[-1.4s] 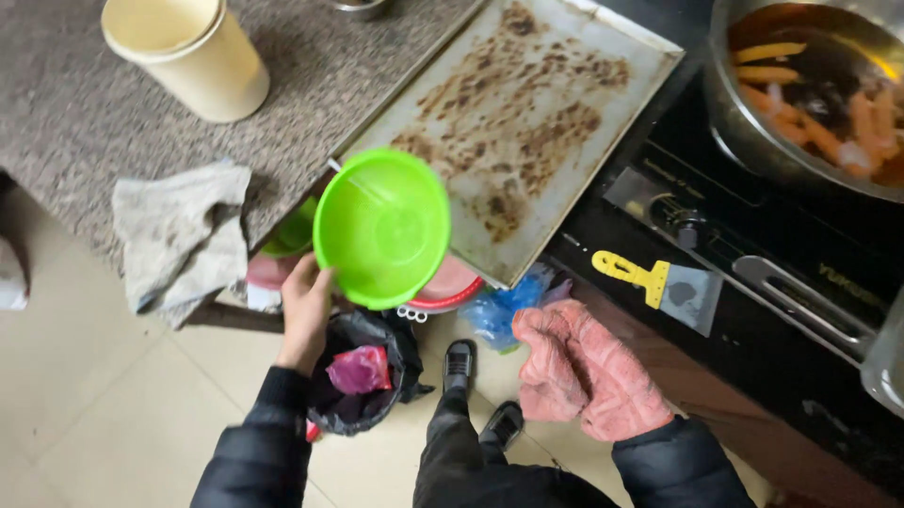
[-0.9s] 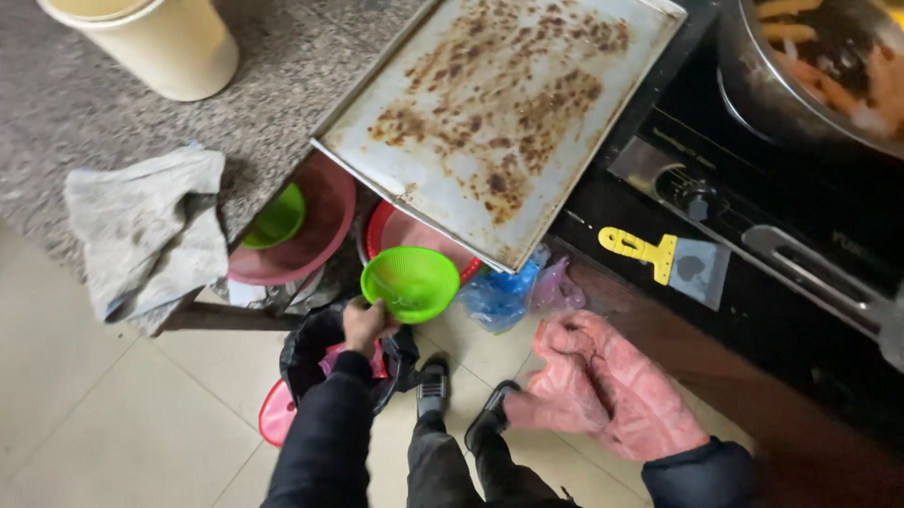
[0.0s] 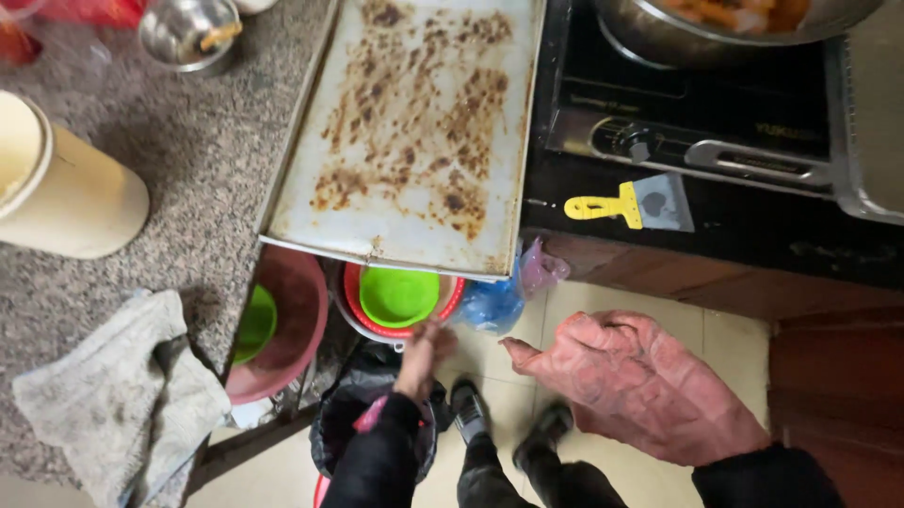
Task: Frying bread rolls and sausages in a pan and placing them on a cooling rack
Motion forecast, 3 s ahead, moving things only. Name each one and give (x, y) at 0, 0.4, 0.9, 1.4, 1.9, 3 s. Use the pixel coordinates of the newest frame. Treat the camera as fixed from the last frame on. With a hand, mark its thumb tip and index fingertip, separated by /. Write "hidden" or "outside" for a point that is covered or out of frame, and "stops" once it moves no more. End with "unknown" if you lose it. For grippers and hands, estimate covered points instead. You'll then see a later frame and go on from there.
pink cleaning cloth: (643, 384) (736, 412) outside outside outside outside
left hand: (434, 321)/(443, 321) (558, 339)/(566, 328) (820, 474)/(795, 480) outside outside outside
right hand: (579, 375)/(512, 350) (675, 407)/(624, 382) (778, 484)/(820, 432) outside outside outside

